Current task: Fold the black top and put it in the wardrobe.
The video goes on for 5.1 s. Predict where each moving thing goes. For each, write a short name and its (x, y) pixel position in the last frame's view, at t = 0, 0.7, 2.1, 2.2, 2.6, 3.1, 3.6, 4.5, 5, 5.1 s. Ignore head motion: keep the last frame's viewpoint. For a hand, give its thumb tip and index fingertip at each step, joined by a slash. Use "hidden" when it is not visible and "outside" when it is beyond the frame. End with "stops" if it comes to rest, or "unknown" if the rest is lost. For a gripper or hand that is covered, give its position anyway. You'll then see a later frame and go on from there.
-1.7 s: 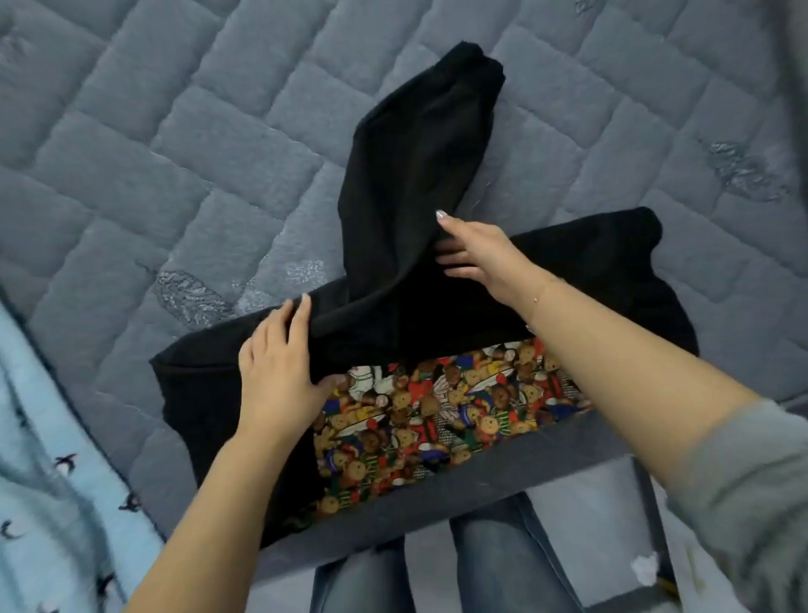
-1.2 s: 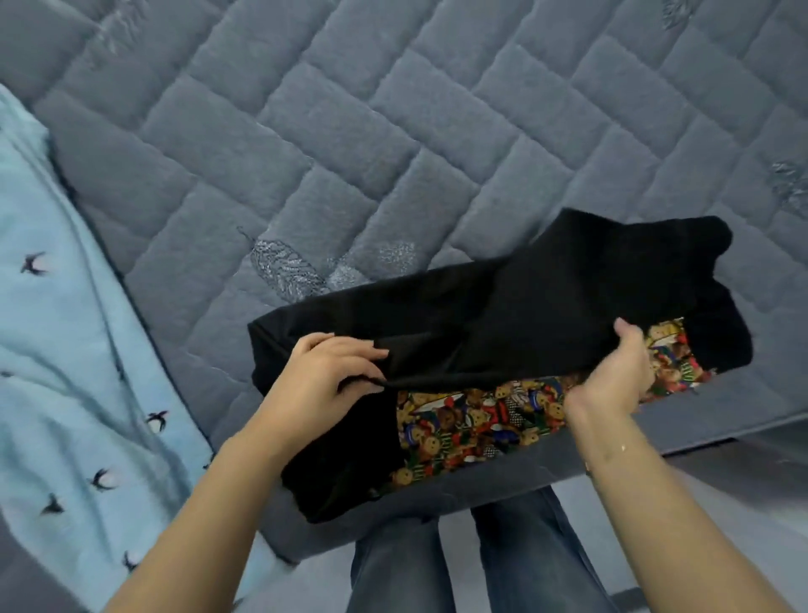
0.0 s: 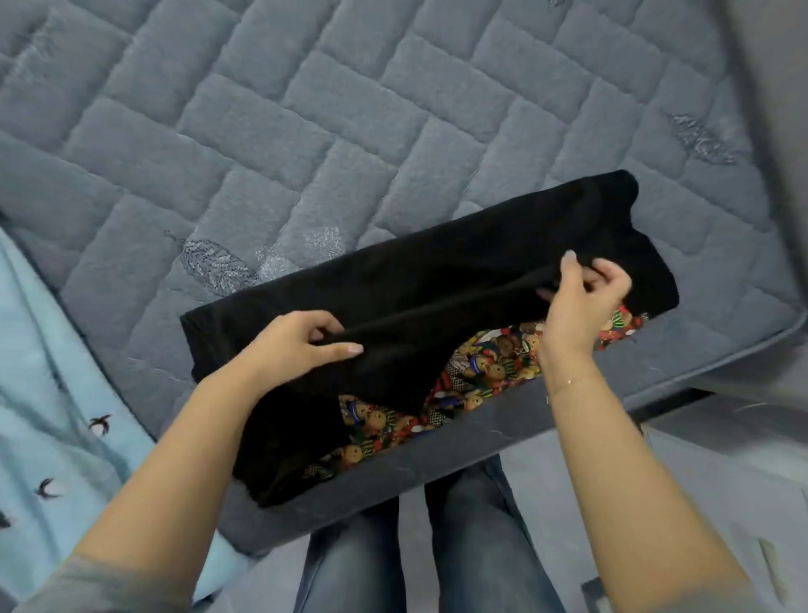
black top with teddy bear print: (429, 326) (448, 311) (455, 310) (457, 314) (454, 331) (454, 325) (457, 320) (434, 328) (443, 326) (443, 329)
left hand: (364, 350)/(346, 349) (267, 336)/(240, 381) (335, 320)/(303, 335) (332, 324)/(295, 335) (349, 372)/(344, 376) (366, 363)/(341, 378) (367, 386)/(333, 378) (255, 333)/(207, 311) (506, 317)/(492, 282) (514, 308)/(499, 274)
right hand: (571, 258)/(591, 261) (561, 264)/(555, 270) (598, 248)/(605, 245) (603, 262)/(612, 258) (583, 301)/(580, 317) (628, 253)/(622, 249) (589, 281)/(649, 262) (503, 263)/(525, 235) (550, 272)/(539, 243) (587, 267)/(575, 238)

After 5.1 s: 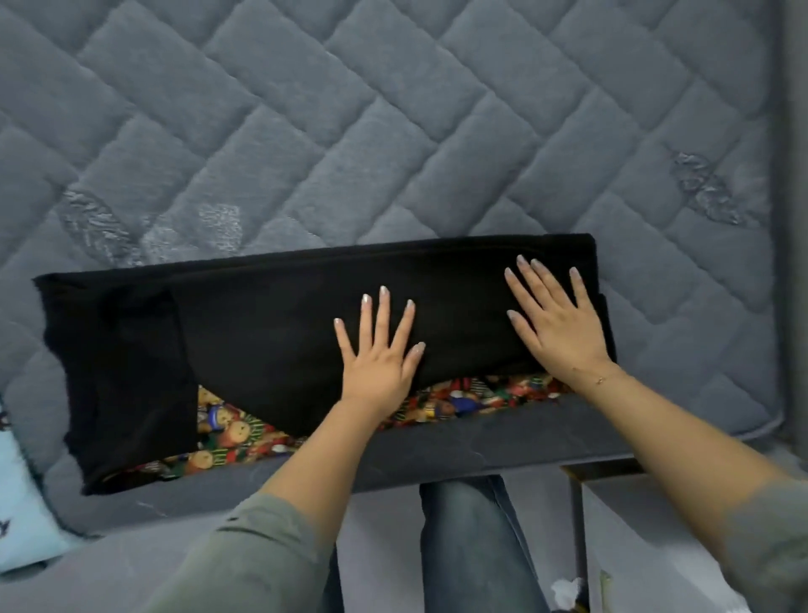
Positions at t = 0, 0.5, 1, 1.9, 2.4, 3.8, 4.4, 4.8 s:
black top with teddy bear print: (331, 348) (364, 343) (331, 355) (197, 362) (191, 358) outside (194, 363) (188, 382)
left hand: (418, 341)/(407, 300) (517, 322)/(514, 300) (419, 290)/(457, 287) (161, 335)/(167, 329) (83, 368)/(87, 366) outside (170, 507)/(184, 517) (131, 452)/(141, 447)
right hand: (516, 312)/(515, 275) (607, 295)/(594, 307) (586, 248)/(503, 273) (287, 339)/(278, 287) (183, 345)/(178, 299) outside (284, 386)/(295, 381) (229, 359)/(269, 338)

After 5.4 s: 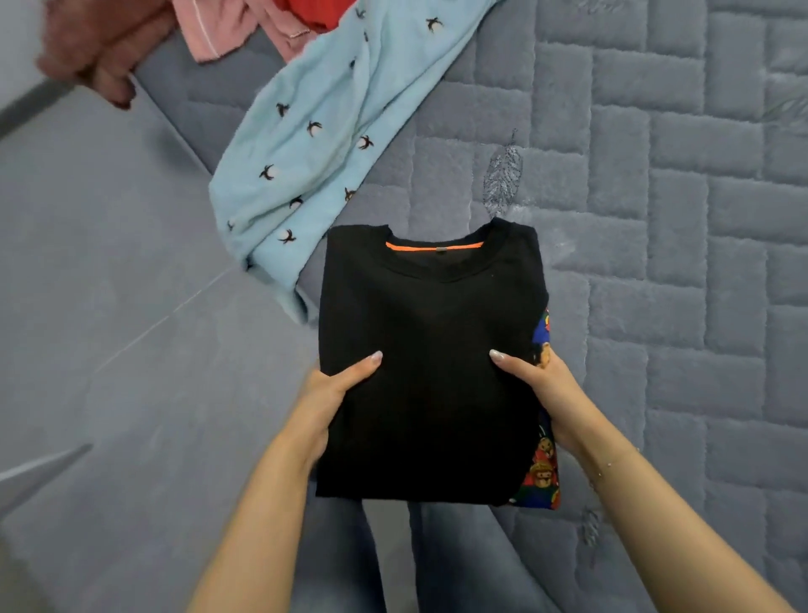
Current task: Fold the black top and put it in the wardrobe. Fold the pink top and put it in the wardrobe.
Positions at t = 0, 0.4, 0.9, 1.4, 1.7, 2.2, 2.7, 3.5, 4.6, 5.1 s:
black top with teddy bear print: (433, 367) (116, 521) hidden hidden hidden hidden hidden hidden hidden hidden
left hand: (384, 353)/(373, 346) outside/(9, 522) unknown
right hand: (491, 351)/(497, 331) (153, 484)/(206, 399) unknown

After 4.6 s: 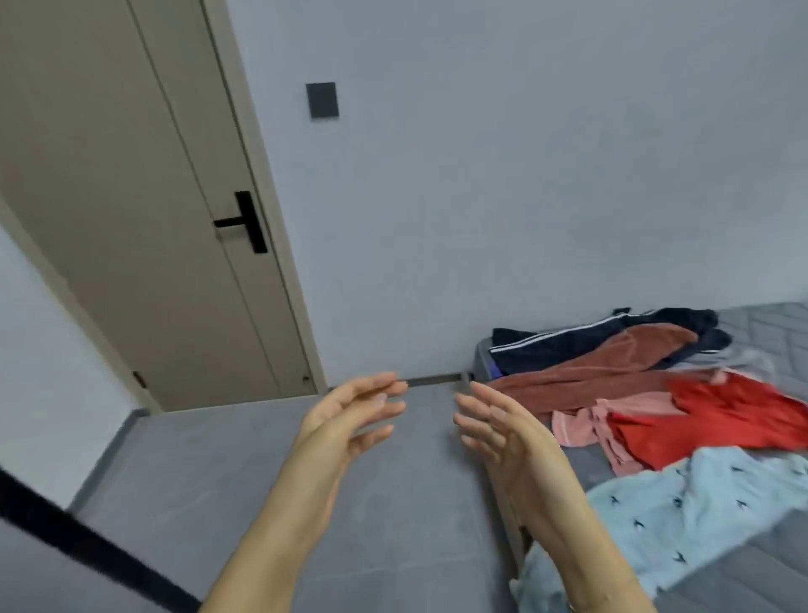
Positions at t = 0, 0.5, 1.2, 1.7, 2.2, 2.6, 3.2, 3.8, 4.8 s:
pink top with white lettering: (612, 421) (612, 421) (612, 421) (612, 421) (641, 417) (641, 434) (608, 471) (572, 461) (583, 399)
red top: (713, 421) (713, 421) (713, 421) (713, 421) (704, 430) (721, 463) (691, 434) (691, 434) (670, 446)
left hand: (389, 399)/(402, 381) (617, 399)/(629, 396) (607, 428)/(606, 419) (630, 435)/(630, 432) (641, 460)/(646, 455) (636, 419)/(625, 403) (565, 467)/(573, 465) (574, 413)/(577, 411) (588, 360)/(592, 363)
right hand: (490, 413)/(472, 389) (709, 445)/(696, 430) (637, 460)/(647, 457) (620, 479)/(643, 474) (675, 452)/(671, 459) (748, 520)/(745, 514) (634, 446)/(640, 444) (596, 466)/(593, 458) (695, 433)/(688, 440)

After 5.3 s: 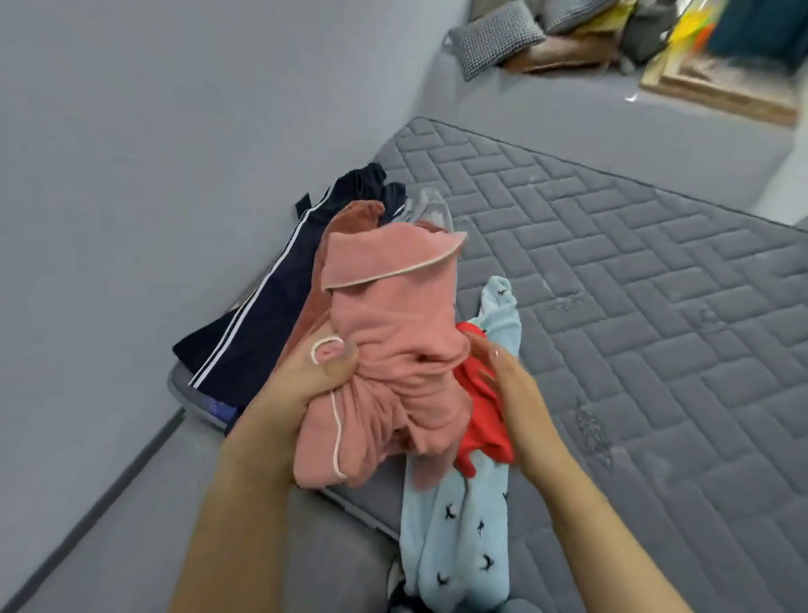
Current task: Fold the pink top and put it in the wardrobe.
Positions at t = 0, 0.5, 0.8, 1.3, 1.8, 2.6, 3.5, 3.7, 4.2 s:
pink top with white lettering: (391, 360) (791, 482) outside outside outside hidden outside outside outside
left hand: (388, 366)/(396, 310) (777, 340)/(711, 318) outside unknown
right hand: (484, 344)/(463, 333) outside outside unknown

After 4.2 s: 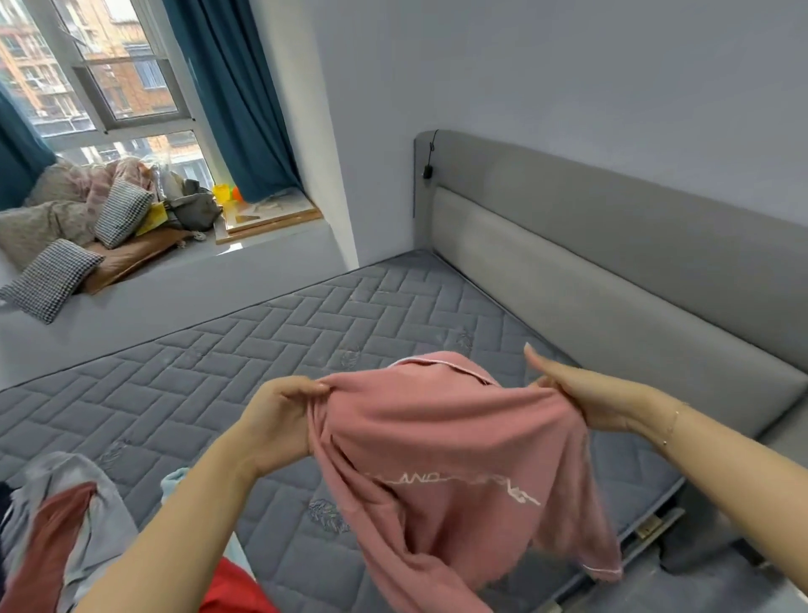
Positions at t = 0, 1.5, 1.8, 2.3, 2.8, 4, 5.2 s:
pink top with white lettering: (454, 480) (483, 463) (521, 420) (615, 331) (464, 379) (462, 450) (478, 470)
left hand: (331, 400)/(351, 390) (418, 324)/(379, 348) (465, 328)/(434, 348) (541, 300)/(549, 311) (408, 416)/(418, 424) (431, 540)/(436, 552) (424, 588)/(417, 588)
right hand: (516, 359)/(511, 418) (576, 357)/(649, 354) (623, 307)/(625, 311) (621, 223)/(619, 221) (392, 314)/(389, 313) (541, 443)/(538, 439) (499, 516)/(498, 512)

